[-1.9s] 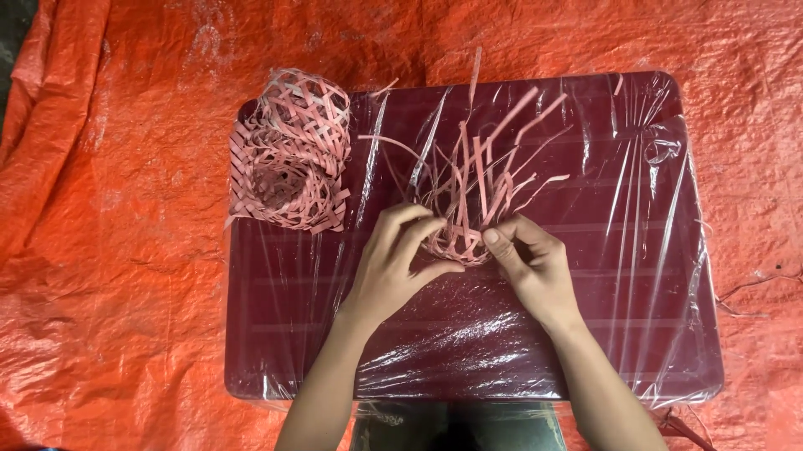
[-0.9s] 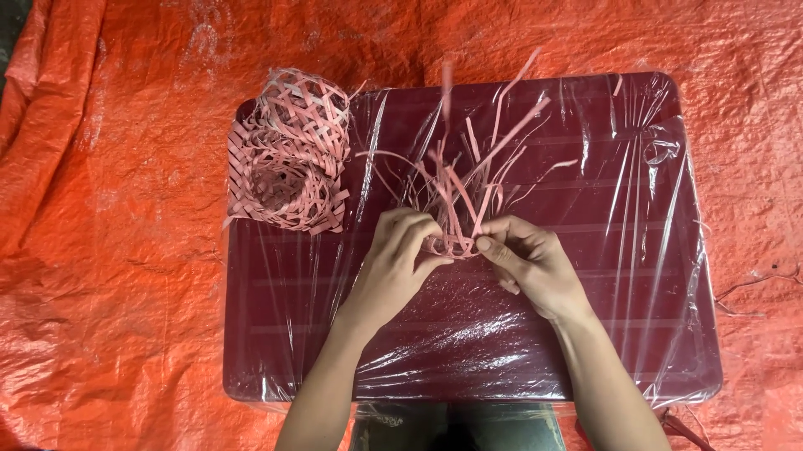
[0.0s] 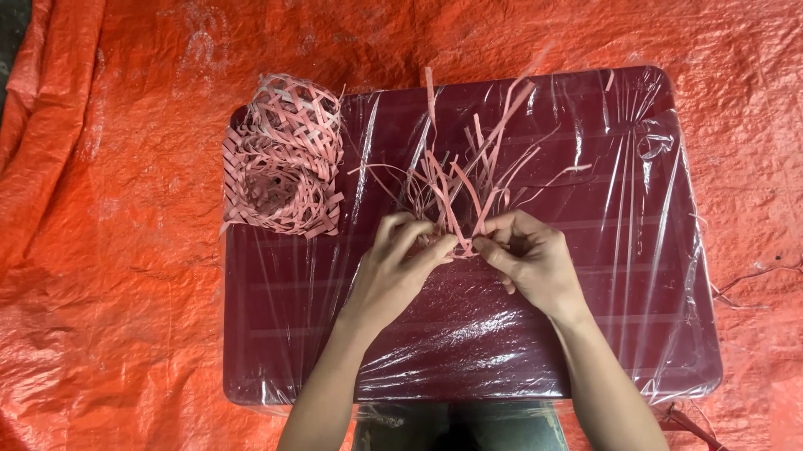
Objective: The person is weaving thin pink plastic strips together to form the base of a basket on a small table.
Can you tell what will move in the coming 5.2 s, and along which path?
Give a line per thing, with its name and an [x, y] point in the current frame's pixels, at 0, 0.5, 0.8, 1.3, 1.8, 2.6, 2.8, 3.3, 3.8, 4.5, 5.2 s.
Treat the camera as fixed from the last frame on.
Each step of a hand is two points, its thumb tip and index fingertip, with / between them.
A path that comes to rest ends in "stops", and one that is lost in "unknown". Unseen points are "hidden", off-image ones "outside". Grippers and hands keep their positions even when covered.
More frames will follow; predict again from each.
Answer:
unfinished pink woven basket with loose strips: [454, 223] [454, 221] [447, 225] [446, 230] [446, 233] [450, 248] [451, 249] [447, 242] [447, 240] [448, 237] [454, 230]
left hand: [444, 256]/[451, 240] [463, 265]/[468, 241] [465, 257]/[467, 240] [452, 257]/[448, 240] [450, 265]/[451, 248] [442, 280]/[445, 265] [440, 276]/[444, 262] [443, 272]/[438, 252] [446, 262]/[454, 262] [439, 249]/[446, 227] [474, 278]/[476, 240]
right hand: [476, 247]/[480, 233] [472, 244]/[474, 232] [468, 241]/[471, 232] [462, 258]/[459, 246] [457, 269]/[474, 245] [483, 277]/[481, 277] [486, 285]/[482, 286] [467, 269]/[461, 260] [460, 257]/[454, 257] [455, 261]/[460, 248] [489, 236]/[485, 239]

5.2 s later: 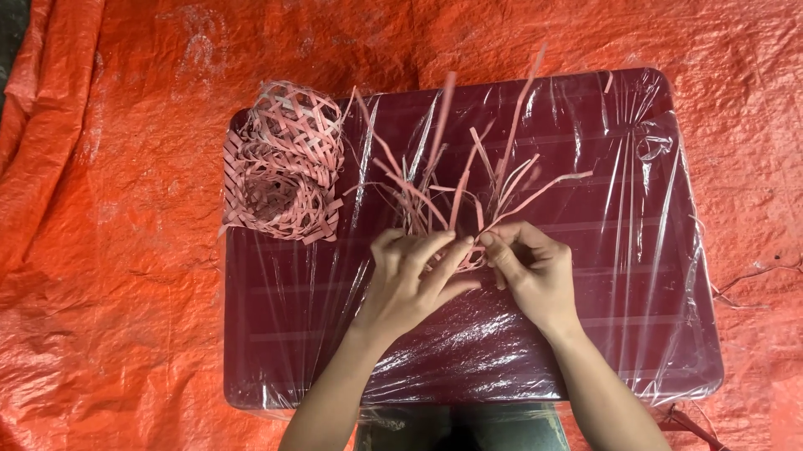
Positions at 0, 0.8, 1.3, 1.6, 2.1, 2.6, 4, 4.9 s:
unfinished pink woven basket with loose strips: [453, 233] [452, 232] [459, 234] [454, 228] [456, 231] [469, 233] [459, 232] [459, 230]
left hand: [474, 280]/[476, 243] [459, 267]/[460, 247] [465, 272]/[447, 220] [457, 267]/[449, 228] [458, 267]/[466, 253] [473, 268]/[487, 270] [462, 270]/[452, 237] [458, 267]/[442, 238]
right hand: [488, 239]/[485, 242] [469, 252]/[473, 257] [502, 232]/[498, 249] [495, 235]/[503, 224] [480, 238]/[479, 229] [495, 232]/[508, 222] [493, 241]/[493, 232] [469, 263]/[479, 242]

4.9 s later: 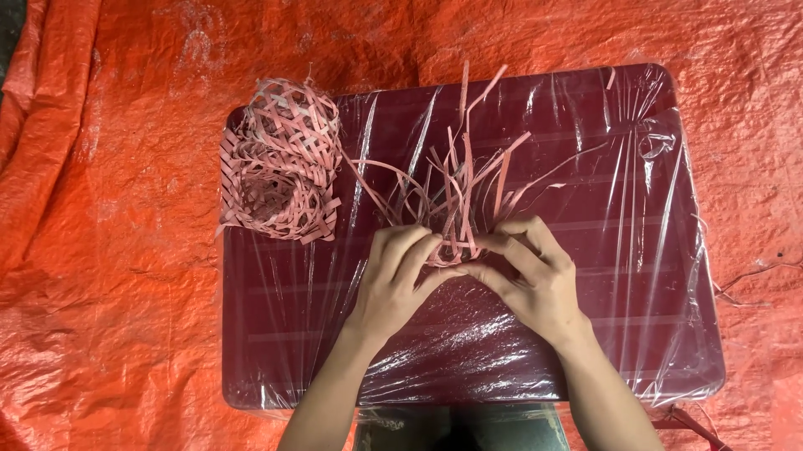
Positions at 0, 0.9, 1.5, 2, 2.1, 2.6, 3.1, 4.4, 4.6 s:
left hand: [456, 266]/[440, 238] [454, 263]/[443, 225] [455, 269]/[433, 211] [447, 261]/[437, 232] [448, 260]/[439, 233] [450, 265]/[412, 208] [441, 260]/[415, 227] [431, 259]/[397, 231] [437, 271]/[406, 213]
right hand: [467, 263]/[477, 242] [454, 260]/[452, 229] [457, 258]/[457, 227] [464, 256]/[462, 229] [464, 256]/[461, 231] [479, 250]/[482, 219] [480, 253]/[480, 226] [508, 250]/[514, 221] [502, 262]/[511, 246]

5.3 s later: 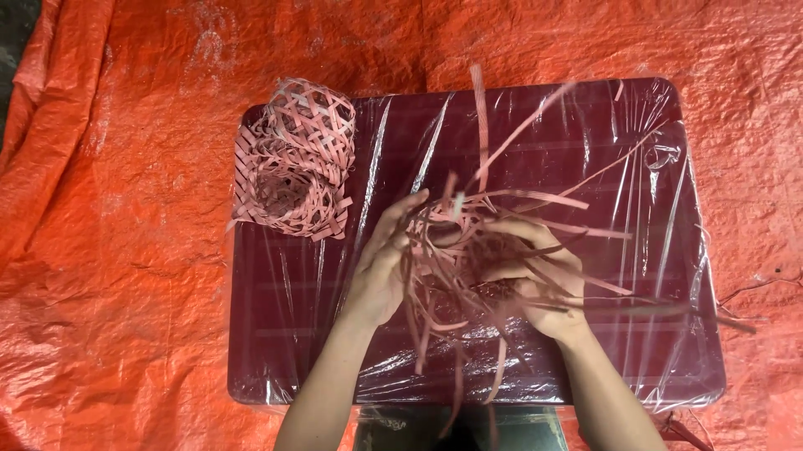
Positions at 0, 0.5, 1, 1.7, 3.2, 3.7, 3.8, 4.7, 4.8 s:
unfinished pink woven basket with loose strips: [457, 254] [468, 258] [453, 259] [476, 277] [448, 246] [462, 239] stops
left hand: [404, 241]/[421, 206] [410, 246]/[433, 213] [398, 235]/[420, 224] [440, 246]/[465, 227] [395, 230]/[410, 211] [407, 258]/[416, 215] [407, 260]/[415, 217] [408, 270]/[420, 231] [414, 264]/[422, 221]
right hand: [559, 282]/[494, 298] [539, 225]/[531, 212] [497, 238]/[483, 217] [513, 205]/[466, 210] [502, 243]/[497, 221] [507, 229]/[504, 212] [504, 231]/[500, 213] [517, 241]/[517, 231] [515, 235]/[512, 222]

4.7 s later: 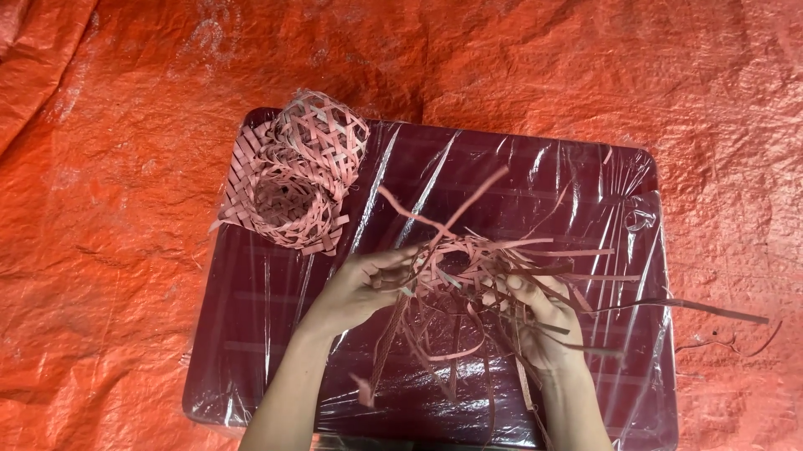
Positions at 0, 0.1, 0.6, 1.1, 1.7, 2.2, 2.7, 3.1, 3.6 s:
unfinished pink woven basket with loose strips: [457, 279] [461, 276] [460, 278] [443, 285] [442, 289] [440, 290] [445, 293] [468, 310] [413, 238]
left hand: [404, 299]/[421, 260] [412, 293]/[425, 252] [406, 303]/[425, 266] [396, 257]/[437, 228] [393, 257]/[410, 238] [403, 250]/[427, 257] [399, 253]/[431, 263] [419, 324]/[444, 257] [375, 258]/[380, 215]
right hand: [514, 284]/[514, 274] [513, 278]/[511, 264] [518, 277]/[514, 274] [486, 286]/[482, 261] [485, 288]/[485, 271] [470, 291]/[471, 282] [497, 286]/[488, 277] [497, 299]/[487, 295] [459, 295]/[448, 287]

